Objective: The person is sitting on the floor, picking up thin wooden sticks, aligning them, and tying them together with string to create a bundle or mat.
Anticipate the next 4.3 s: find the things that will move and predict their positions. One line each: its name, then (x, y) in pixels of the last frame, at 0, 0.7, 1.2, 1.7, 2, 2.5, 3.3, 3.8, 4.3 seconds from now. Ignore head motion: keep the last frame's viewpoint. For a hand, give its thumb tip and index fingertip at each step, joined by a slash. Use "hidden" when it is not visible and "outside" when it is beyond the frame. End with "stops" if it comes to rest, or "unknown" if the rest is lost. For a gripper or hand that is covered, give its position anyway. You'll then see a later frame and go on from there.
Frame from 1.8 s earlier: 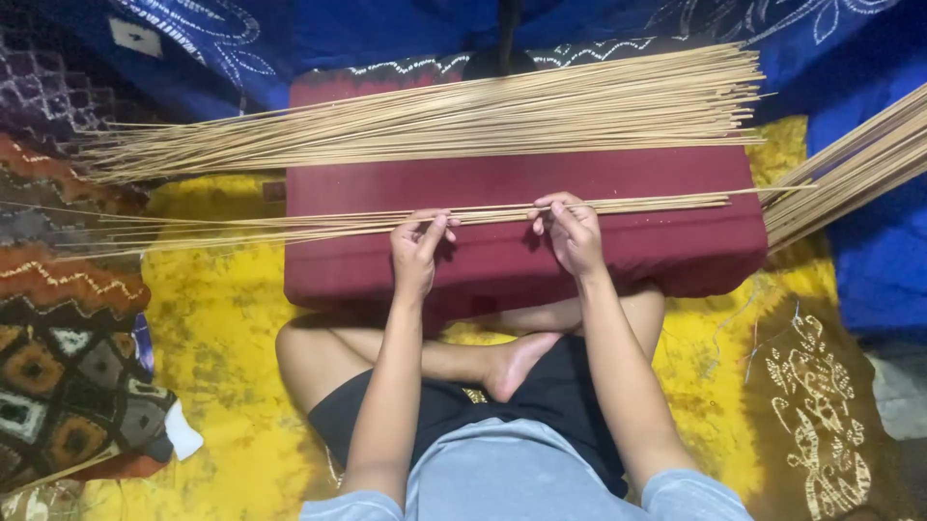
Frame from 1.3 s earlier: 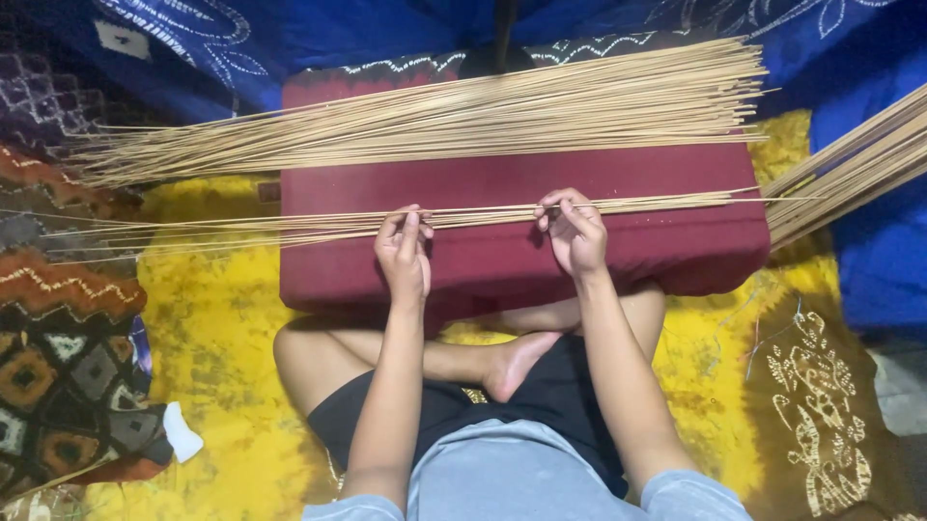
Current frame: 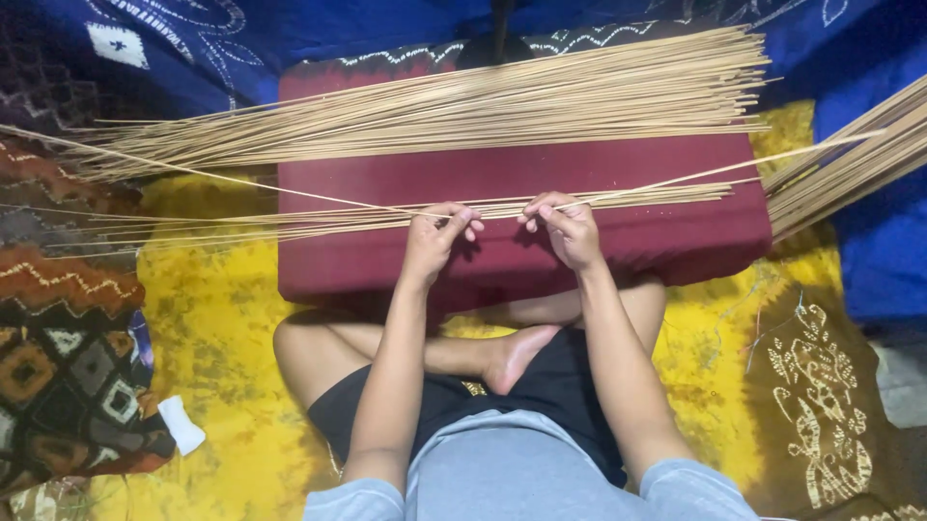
small bundle of thin wooden sticks: (377, 219) (377, 219) (377, 219) (377, 219) (377, 219) (409, 217) (420, 220) stops
left hand: (469, 209)/(477, 214) (444, 203)/(463, 203) (442, 213)/(455, 209) (435, 216)/(448, 213) (450, 220)/(460, 243) (551, 213)/(553, 191) (634, 201)/(639, 192) (623, 203)/(630, 194) (610, 205)/(616, 188)
right hand: (541, 206)/(527, 208) (566, 190)/(539, 189) (541, 210)/(526, 217) (617, 205)/(614, 201) (618, 197)/(614, 193) (633, 194)/(629, 181) (718, 203)/(721, 165) (731, 189)/(732, 164) (742, 189)/(746, 166)

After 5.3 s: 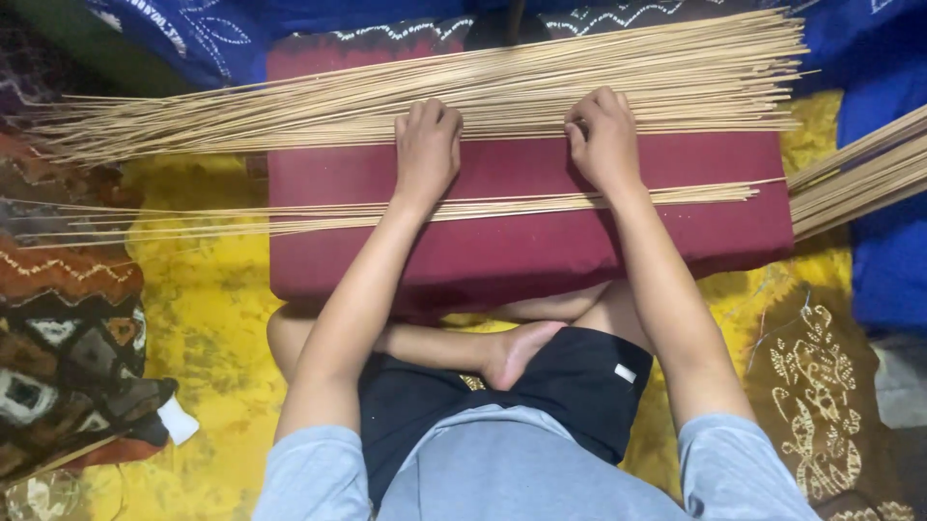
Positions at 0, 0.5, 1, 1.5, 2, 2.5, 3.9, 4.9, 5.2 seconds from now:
thin wooden stick: hidden (411, 151) (406, 215) (413, 209) (415, 208) (415, 209) stops
left hand: (451, 128)/(457, 129) (343, 148)/(345, 141) (259, 235)/(225, 250) (447, 202)/(460, 198) (445, 203)/(459, 199) stops
right hand: (572, 126)/(571, 122) (647, 153)/(632, 144) (648, 183)/(678, 191) (566, 186)/(550, 184) (563, 187)/(549, 180) (562, 190)/(551, 182) (572, 184)/(554, 188) (551, 199)/(545, 188) (551, 202)/(545, 190)

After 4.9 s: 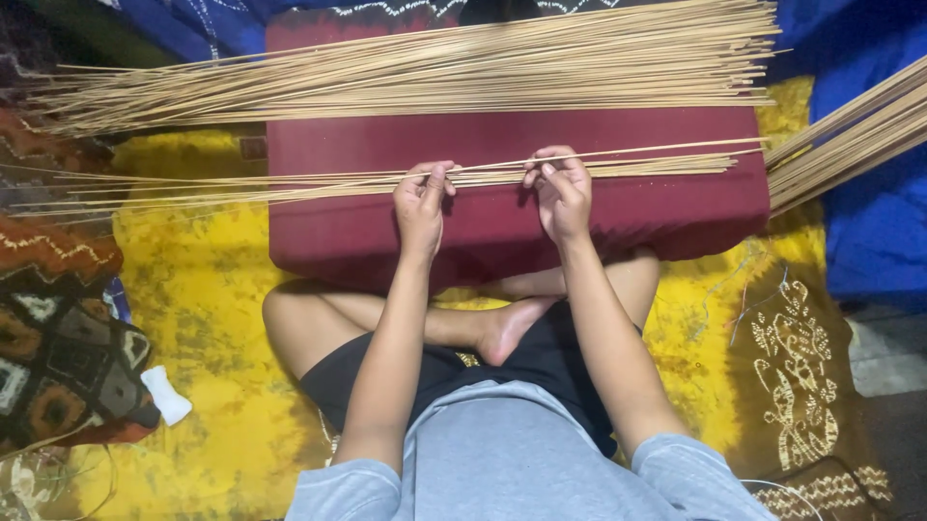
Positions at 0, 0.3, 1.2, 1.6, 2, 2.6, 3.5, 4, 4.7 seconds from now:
thin wooden stick: (408, 174) (408, 173) (409, 173) (409, 174) (411, 179) (414, 179) (430, 241) (398, 239) (362, 241)
left hand: (440, 165)/(451, 163) (440, 165)/(451, 163) (441, 165)/(452, 162) (441, 166)/(452, 164) (445, 170)/(456, 171) (441, 170)/(454, 171) (479, 234)/(492, 243) (464, 233)/(479, 233) (492, 239)/(501, 236)
right hand: (547, 163)/(540, 153) (547, 166)/(540, 155) (549, 169)/(540, 161) (551, 160)/(538, 160) (554, 158)/(542, 161) (550, 159)/(535, 159) (556, 232)/(536, 238) (584, 233)/(559, 234) (582, 229)/(558, 231)

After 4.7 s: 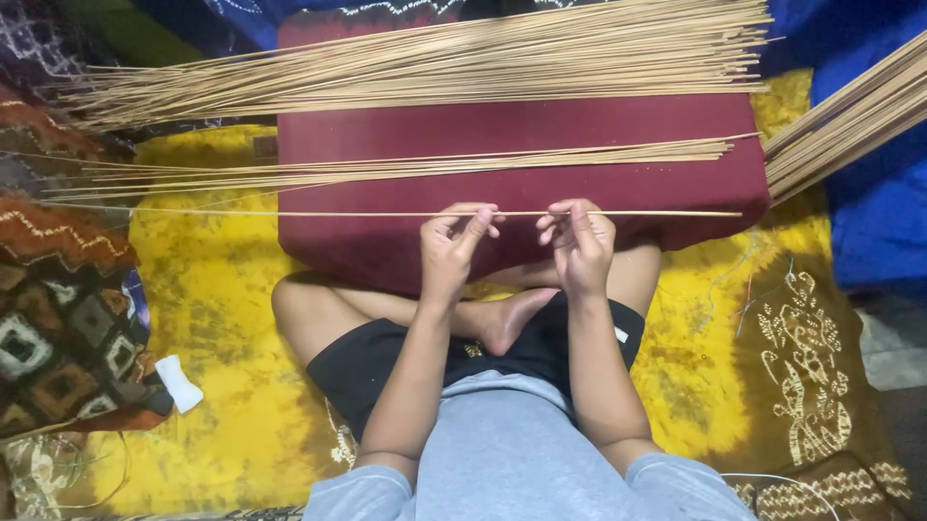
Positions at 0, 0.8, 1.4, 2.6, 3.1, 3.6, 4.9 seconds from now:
small bundle of thin wooden sticks: (380, 169) (380, 169) (380, 169) (380, 169) (393, 168) (399, 165) (481, 179)
thin wooden stick: (365, 214) (329, 214) (371, 205) (388, 186) hidden hidden hidden
left hand: (489, 209)/(497, 208) (495, 209)/(506, 213) (475, 190)/(488, 201) (472, 165)/(470, 172) (472, 171)/(470, 157) (472, 178)/(472, 160) (641, 184)/(618, 169)
right hand: (578, 205)/(555, 208) (576, 207)/(551, 212) (612, 196)/(587, 202) (626, 147)/(623, 141) (625, 169)/(625, 151) (620, 180)/(627, 167) (859, 122)/(803, 103)

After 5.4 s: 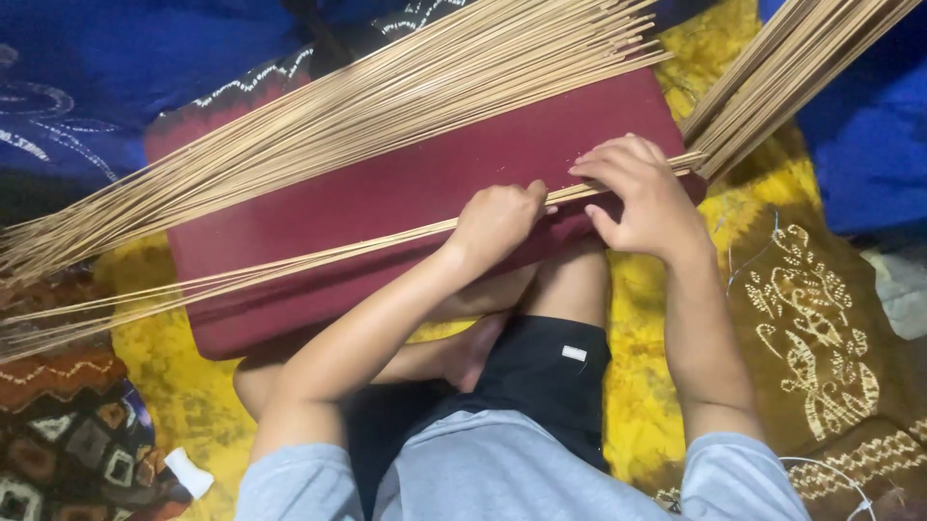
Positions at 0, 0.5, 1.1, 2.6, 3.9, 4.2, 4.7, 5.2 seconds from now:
small bundle of thin wooden sticks: (362, 247) (322, 245) (298, 264) (270, 282) stops
thin wooden stick: hidden hidden hidden (315, 197) (305, 247) stops
left hand: (537, 207)/(528, 204) (393, 229)/(391, 218) (350, 259)/(342, 247) (212, 238)/(199, 225) (358, 226)/(374, 224) (351, 226)/(366, 218) (352, 228)/(367, 227) (357, 229)/(369, 227)
right hand: (589, 217)/(576, 175) (552, 182)/(556, 175) (542, 187)/(530, 167) (574, 124)/(558, 116) (443, 190)/(431, 198) (443, 192)/(426, 192) (441, 192)/(428, 199) (442, 191)/(429, 201)

